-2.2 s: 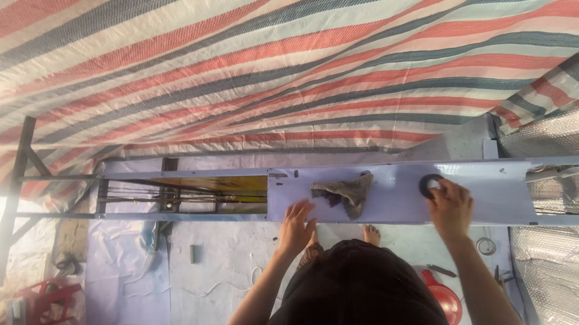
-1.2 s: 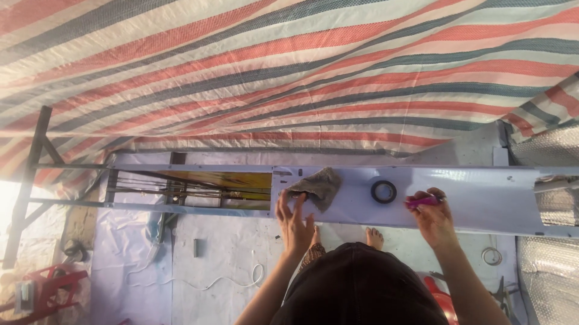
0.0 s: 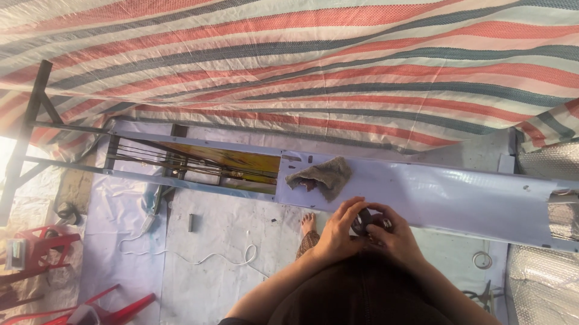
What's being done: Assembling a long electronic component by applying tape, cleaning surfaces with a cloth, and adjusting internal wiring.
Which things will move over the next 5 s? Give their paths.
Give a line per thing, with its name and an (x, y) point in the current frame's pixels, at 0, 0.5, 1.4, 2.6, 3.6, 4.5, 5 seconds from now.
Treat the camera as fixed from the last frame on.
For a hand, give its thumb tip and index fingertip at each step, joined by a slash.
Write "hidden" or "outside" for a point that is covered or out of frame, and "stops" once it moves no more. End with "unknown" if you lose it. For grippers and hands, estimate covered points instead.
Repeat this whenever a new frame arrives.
grey cleaning cloth: (322, 177) (320, 171) (416, 175) (352, 176) (333, 176) stops
black tape roll: (362, 222) (302, 206) (315, 187) stops
left hand: (368, 238)/(367, 203) (309, 218)/(301, 190) (336, 159)/(335, 150) (347, 181)/(357, 165) (470, 173)/(467, 169) (499, 172)/(488, 169) (498, 180)/(494, 169)
right hand: (366, 225)/(368, 205) (334, 199)/(327, 190) (383, 207)/(384, 195) (427, 267)/(436, 253) (533, 182)/(534, 175) (517, 174)/(521, 176) (526, 175)/(525, 173)

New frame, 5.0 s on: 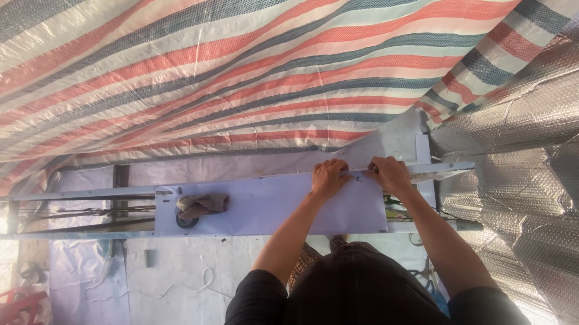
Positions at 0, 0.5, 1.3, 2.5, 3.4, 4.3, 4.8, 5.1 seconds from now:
left hand: (349, 179)/(346, 169) (351, 174)/(348, 172) (320, 173)/(319, 171) (349, 175)/(345, 170) (352, 171)/(352, 169) (298, 178)/(297, 178) (291, 181)/(289, 177) (296, 180)/(294, 178)
right hand: (371, 170)/(372, 168) (364, 172)/(368, 168) (337, 173)/(343, 170) (364, 171)/(376, 170) (366, 171)/(373, 170) (346, 172)/(347, 167) (315, 178)/(318, 175) (312, 177)/(318, 176)

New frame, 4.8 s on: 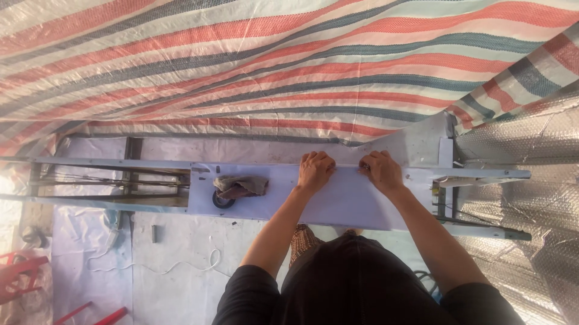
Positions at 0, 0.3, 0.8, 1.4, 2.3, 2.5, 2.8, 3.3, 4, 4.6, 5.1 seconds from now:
left hand: (332, 171)/(331, 166) (337, 170)/(335, 167) (343, 169)/(340, 168) (345, 167)/(347, 162) (366, 166)/(361, 166) (370, 168)/(370, 165) (385, 170)/(386, 167) (385, 169)/(384, 167) (386, 167)/(384, 166) (399, 166)/(388, 169) (399, 166)/(388, 169)
right hand: (360, 170)/(363, 167) (358, 168)/(363, 168) (358, 167)/(363, 169) (353, 166)/(362, 169) (387, 169)/(392, 167) (401, 170)/(404, 166) (391, 173)/(397, 167) (401, 169)/(404, 168) (411, 167)/(419, 169) (415, 167)/(421, 168) (419, 167)/(425, 167)

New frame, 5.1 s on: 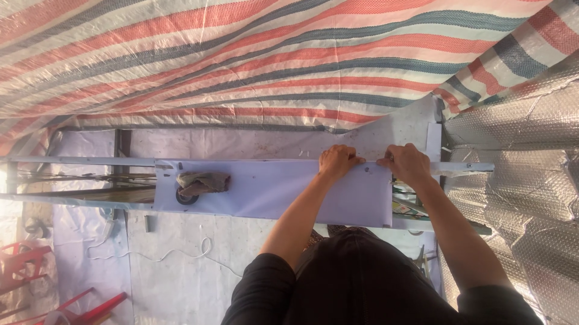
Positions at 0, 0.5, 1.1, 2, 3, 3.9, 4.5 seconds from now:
left hand: (361, 159)/(352, 162) (360, 160)/(351, 162) (321, 160)/(319, 159) (275, 165)/(274, 162) (252, 162)/(251, 160) (220, 162)/(217, 160) (198, 160)/(199, 157)
right hand: (380, 160)/(387, 160) (377, 160)/(392, 162) (352, 157)/(358, 156) (293, 165)/(299, 163) (272, 163)/(278, 158) (234, 162)/(241, 160) (231, 161)/(238, 158)

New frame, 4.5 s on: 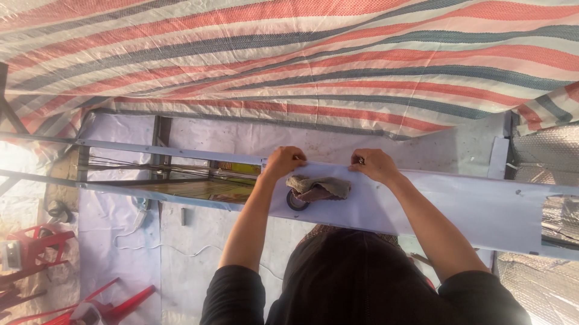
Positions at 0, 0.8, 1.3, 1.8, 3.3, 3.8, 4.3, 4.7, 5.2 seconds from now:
grey cleaning cloth: (318, 188) (301, 169) (296, 193) (251, 198) (361, 263) (374, 246) (379, 189) (365, 194) (365, 194)
black tape roll: (298, 200) (298, 200) (302, 198) (260, 200) (265, 159) stops
purple lighter: (359, 161) (375, 162) (378, 202) (421, 254) (374, 276) (414, 291) outside outside outside
left hand: (305, 163)/(306, 160) (283, 180)/(289, 171) (307, 219)/(301, 202) (265, 213)/(260, 209) (348, 285)/(373, 249) (357, 219)/(362, 218) (369, 220)/(371, 188) (455, 261)/(463, 230) (566, 265)/outside
right hand: (349, 168)/(354, 165) (364, 162)/(363, 149) (362, 201)/(360, 191) (401, 246)/(401, 240) (361, 261)/(363, 259) (405, 276)/(399, 276) (463, 318)/(455, 312) outside (557, 319)/(550, 313)

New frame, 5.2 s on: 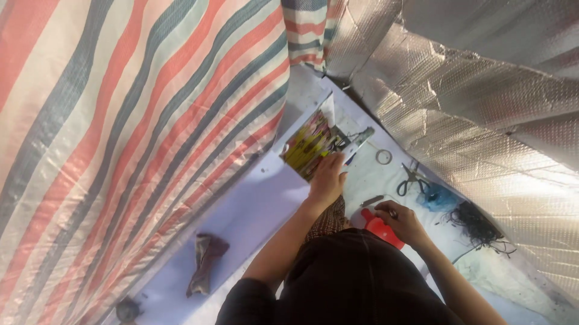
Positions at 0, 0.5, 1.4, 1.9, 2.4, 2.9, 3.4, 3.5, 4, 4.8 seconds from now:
purple lighter: (392, 213) (389, 155) hidden hidden hidden (337, 118) (320, 133) (317, 136) (312, 145) (312, 138)
left hand: (347, 173)/(345, 155) (347, 154)/(346, 152) (346, 147)/(345, 144) (314, 116)/(299, 101) (306, 123)/(301, 112) (292, 133)/(283, 121) (280, 144)/(277, 135) (284, 147)/(278, 138) stops
right hand: (377, 212)/(376, 208) (374, 154)/(376, 143) (350, 136)/(354, 141) (325, 100)/(316, 91) (328, 101)/(321, 97) (331, 124)/(324, 123) (309, 140)/(315, 141) (303, 140)/(310, 142) (305, 138)/(303, 150) (306, 132)/(304, 139)

